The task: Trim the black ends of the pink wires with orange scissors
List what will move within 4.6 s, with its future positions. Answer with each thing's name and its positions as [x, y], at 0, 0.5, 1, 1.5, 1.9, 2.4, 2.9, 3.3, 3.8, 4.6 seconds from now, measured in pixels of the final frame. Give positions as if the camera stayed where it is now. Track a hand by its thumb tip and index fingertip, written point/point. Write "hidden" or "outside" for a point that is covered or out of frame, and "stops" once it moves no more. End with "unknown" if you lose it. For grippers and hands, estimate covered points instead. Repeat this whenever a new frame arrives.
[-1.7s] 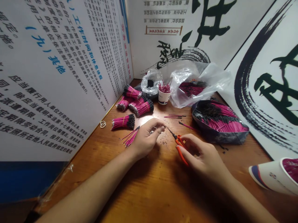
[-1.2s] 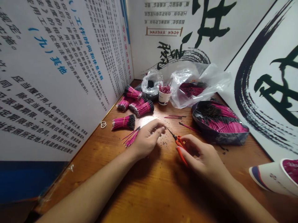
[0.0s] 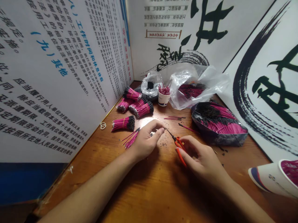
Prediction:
orange-handled scissors: [178, 142] [178, 141] [178, 141] [178, 141] [178, 142] [178, 142] [178, 142] [181, 141] [195, 132] [191, 132]
pink wire with black end: [162, 128] [162, 128] [162, 128] [162, 128] [162, 128] [162, 128] [162, 128] [161, 128] [149, 125] hidden
left hand: [164, 129]/[165, 131] [164, 129]/[165, 132] [165, 129]/[166, 132] [164, 129]/[165, 133] [164, 129]/[165, 133] [164, 129]/[165, 134] [164, 130]/[165, 135] [163, 129]/[164, 135] [152, 123]/[152, 127] [145, 130]/[150, 130]
right hand: [177, 150]/[177, 148] [179, 149]/[178, 145] [179, 149]/[177, 144] [178, 149]/[177, 145] [179, 149]/[177, 145] [179, 149]/[177, 145] [179, 150]/[178, 147] [181, 147]/[180, 145] [193, 137]/[195, 132] [194, 137]/[193, 132]

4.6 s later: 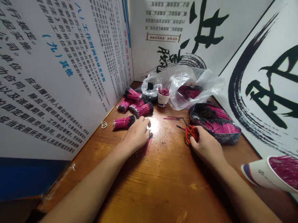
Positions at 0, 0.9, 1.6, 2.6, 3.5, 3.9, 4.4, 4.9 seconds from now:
orange-handled scissors: [189, 131] [189, 134] [188, 134] [190, 134] [188, 137] [178, 144] [176, 142] [176, 142]
pink wire with black end: [186, 124] [186, 124] [186, 124] [184, 128] [180, 138] [173, 142] [162, 130] [162, 129]
left hand: [146, 129]/[150, 129] [155, 131]/[158, 132] [157, 133]/[160, 135] [159, 134]/[161, 136] [167, 136]/[168, 138] [176, 140]/[174, 141] [167, 130]/[165, 131] [166, 130]/[165, 130]
right hand: [192, 136]/[191, 131] [191, 138]/[190, 133] [191, 138]/[191, 133] [191, 138]/[192, 134] [184, 141]/[182, 137] [174, 152]/[173, 148] [176, 148]/[175, 147] [175, 148]/[175, 148]

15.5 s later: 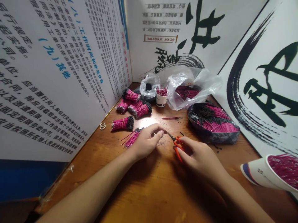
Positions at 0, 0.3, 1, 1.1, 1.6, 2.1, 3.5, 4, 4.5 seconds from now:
orange-handled scissors: [176, 143] [177, 142] [188, 140] [187, 138] [180, 146] [178, 142] stops
pink wire with black end: [162, 130] [160, 127] [143, 129] hidden hidden hidden hidden hidden hidden
pink wire with black end: [183, 134] [183, 134] [185, 138] [185, 137] [172, 144] [159, 128] stops
left hand: [165, 132]/[166, 135] [162, 129]/[164, 131] [142, 127]/[144, 128] [147, 125]/[147, 127] [173, 139]/[170, 142] [163, 129]/[162, 130] stops
right hand: [177, 148]/[176, 146] [178, 148]/[177, 146] [190, 144]/[193, 146] [187, 143]/[189, 144] [175, 152]/[177, 153] [175, 147]/[180, 152] [176, 148]/[176, 149] stops

